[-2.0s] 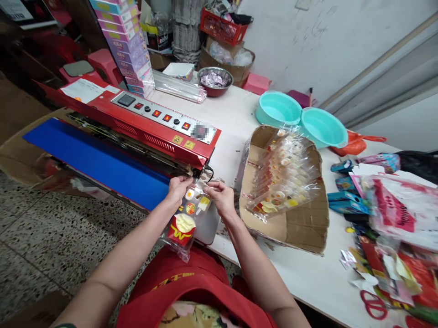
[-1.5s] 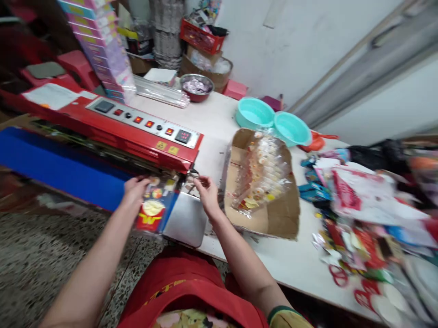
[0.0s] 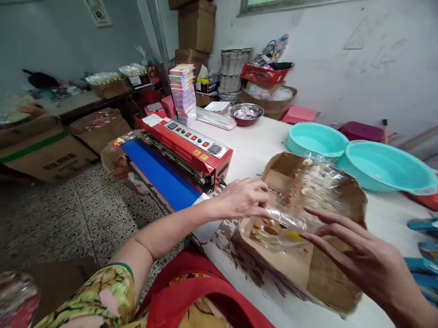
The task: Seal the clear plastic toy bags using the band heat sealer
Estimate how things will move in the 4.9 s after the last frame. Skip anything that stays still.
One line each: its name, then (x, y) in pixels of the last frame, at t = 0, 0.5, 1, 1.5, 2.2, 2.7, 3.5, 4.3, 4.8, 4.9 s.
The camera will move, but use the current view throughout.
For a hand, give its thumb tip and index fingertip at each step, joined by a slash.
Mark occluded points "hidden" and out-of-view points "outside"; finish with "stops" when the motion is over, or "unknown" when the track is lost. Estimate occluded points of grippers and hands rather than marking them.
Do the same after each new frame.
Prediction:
clear bag of toy food: (275, 228) (209, 201) (193, 194) (175, 177) (150, 146) (150, 146) hidden hidden hidden hidden
clear bag of toy food: hidden (296, 222) (296, 222) (289, 218) (273, 194) (210, 199) (195, 197) (174, 168) (162, 152) (162, 152)
clear bag of toy food: hidden hidden hidden hidden hidden (289, 210) (289, 210) (289, 210) (296, 205) (281, 197)
left hand: (274, 215)/(261, 208) (219, 182)/(214, 185) (202, 185)/(198, 184) (177, 168)/(169, 162) (248, 201)/(246, 182) (225, 201)/(221, 189) (211, 183)/(207, 187) unknown
right hand: (308, 238)/(308, 237) (228, 191)/(231, 193) (212, 183)/(219, 186) (285, 215)/(311, 209) (315, 195)/(322, 201) (236, 195)/(240, 200) (217, 192)/(221, 195) (279, 203)/(304, 199) (330, 206)/(337, 213) (326, 201)/(333, 207)

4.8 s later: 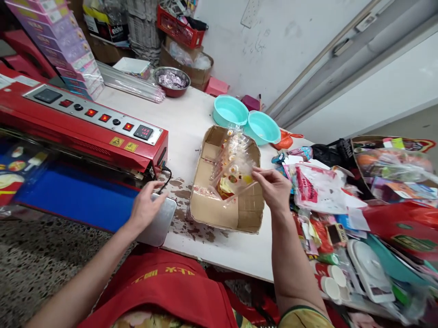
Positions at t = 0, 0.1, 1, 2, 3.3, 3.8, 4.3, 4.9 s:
clear bag of toy food: (233, 181) (223, 181) (142, 218) (129, 226) (118, 220) (113, 210) (93, 197) outside
left hand: (166, 192)/(163, 184) (181, 192)/(176, 176) (155, 204)/(153, 196) (147, 205)/(145, 204) (149, 184)/(149, 186) (141, 181)/(138, 182) (91, 172)/(74, 169) (169, 196)/(164, 182)
right hand: (252, 174)/(255, 176) (252, 172)/(255, 175) (169, 198)/(177, 193) (159, 207)/(169, 200) (158, 193)/(163, 194) (153, 184)/(162, 181) (212, 173)/(229, 165) (256, 165)/(260, 168)

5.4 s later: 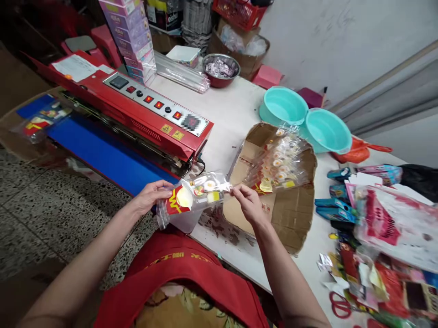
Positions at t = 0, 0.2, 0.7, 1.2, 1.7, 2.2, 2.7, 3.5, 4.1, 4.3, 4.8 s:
clear bag of toy food: (192, 196) (182, 199) (181, 199) (180, 199) (169, 194) (173, 193) (169, 194) (173, 192) (174, 191) (175, 191) (168, 199)
left hand: (173, 194)/(173, 188) (163, 195)/(164, 189) (165, 196)/(164, 192) (164, 197)/(163, 193) (143, 185)/(140, 187) (116, 187)/(112, 188) (174, 205)/(176, 190) (173, 206)/(174, 193) (175, 198)/(182, 187) (172, 196)/(177, 191) (189, 190)/(190, 192)
right hand: (233, 187)/(230, 192) (213, 193)/(211, 187) (201, 192)/(206, 184) (198, 186)/(205, 184) (195, 192)/(203, 188) (201, 192)/(210, 186) (179, 195)/(182, 196) (208, 188)/(205, 188) (201, 190)/(206, 182) (199, 193)/(205, 182) (186, 205)/(192, 188)

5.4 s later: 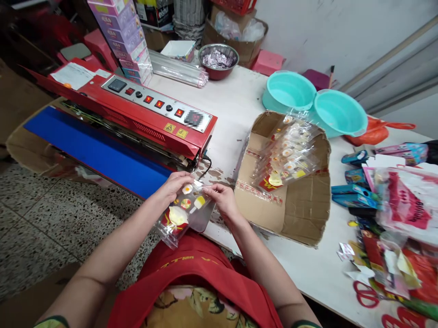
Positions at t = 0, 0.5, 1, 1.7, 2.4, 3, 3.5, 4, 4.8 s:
clear bag of toy food: (182, 210) (179, 202) (147, 177) (101, 141) (101, 141) hidden hidden hidden hidden
clear bag of toy food: (286, 174) (286, 174) (286, 174) (304, 175) (206, 204) (177, 194) (138, 165) (103, 138) (103, 138)
clear bag of toy food: hidden hidden hidden hidden (289, 164) (289, 164) (289, 165) (315, 164) (201, 205)
left hand: (197, 180)/(194, 179) (188, 169)/(183, 169) unknown
right hand: (203, 188)/(205, 190) (199, 175)/(204, 174) (254, 164)/(266, 159) (325, 170)/(324, 171) (222, 178)/(224, 180) (195, 163)/(203, 163) (301, 163)/(318, 157) (334, 166)/(334, 167) (212, 178)/(215, 178)

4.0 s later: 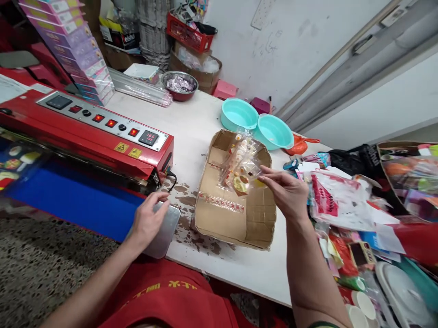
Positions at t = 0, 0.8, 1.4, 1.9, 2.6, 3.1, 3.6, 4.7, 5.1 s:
clear bag of toy food: (244, 178) (148, 229) (118, 213) (58, 185) (58, 185) (58, 185) hidden hidden hidden
clear bag of toy food: hidden (231, 170) (231, 170) (236, 171) (179, 219) (147, 232) (143, 234) (127, 239) (131, 230)
left hand: (168, 201)/(168, 195) (157, 184)/(156, 189) (119, 186)/(112, 185) (124, 192)/(117, 187) (189, 200)/(182, 187) (160, 212)/(156, 200) (160, 208)/(159, 210) (150, 193)/(148, 193) (147, 186)/(143, 189)
right hand: (259, 178)/(261, 178) (167, 196)/(172, 196) (167, 178)/(175, 176) (248, 166)/(255, 166) (206, 196)/(210, 197) (175, 201)/(181, 202) (171, 204)/(176, 205) (161, 203)/(166, 204) (159, 195)/(168, 191)

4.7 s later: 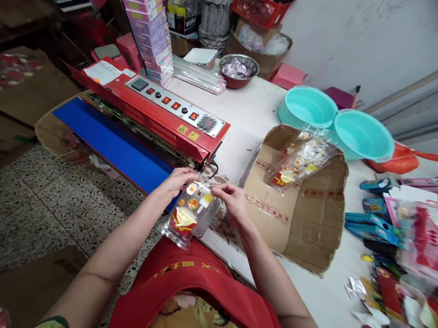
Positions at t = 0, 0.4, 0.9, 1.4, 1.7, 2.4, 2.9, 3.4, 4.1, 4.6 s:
clear bag of toy food: (189, 211) (188, 205) (155, 174) (127, 148) (127, 148) (127, 148) hidden hidden hidden hidden
clear bag of toy food: (296, 170) (296, 170) (296, 170) (300, 167) (309, 171) (214, 201) (184, 198) (156, 170) (127, 119) (127, 119)
clear bag of toy food: hidden hidden hidden hidden hidden (298, 160) (298, 160) (298, 160) (321, 162) (202, 210)
left hand: (202, 176)/(199, 175) (197, 168)/(193, 171) unknown
right hand: (213, 188)/(215, 190) (208, 179)/(216, 178) (249, 163)/(269, 158) (314, 162)/(324, 168) (332, 172)/(330, 172) (234, 184)/(236, 184) (205, 172)/(211, 171) (285, 157)/(311, 148) (367, 167)/(372, 170) (246, 200)/(245, 204)

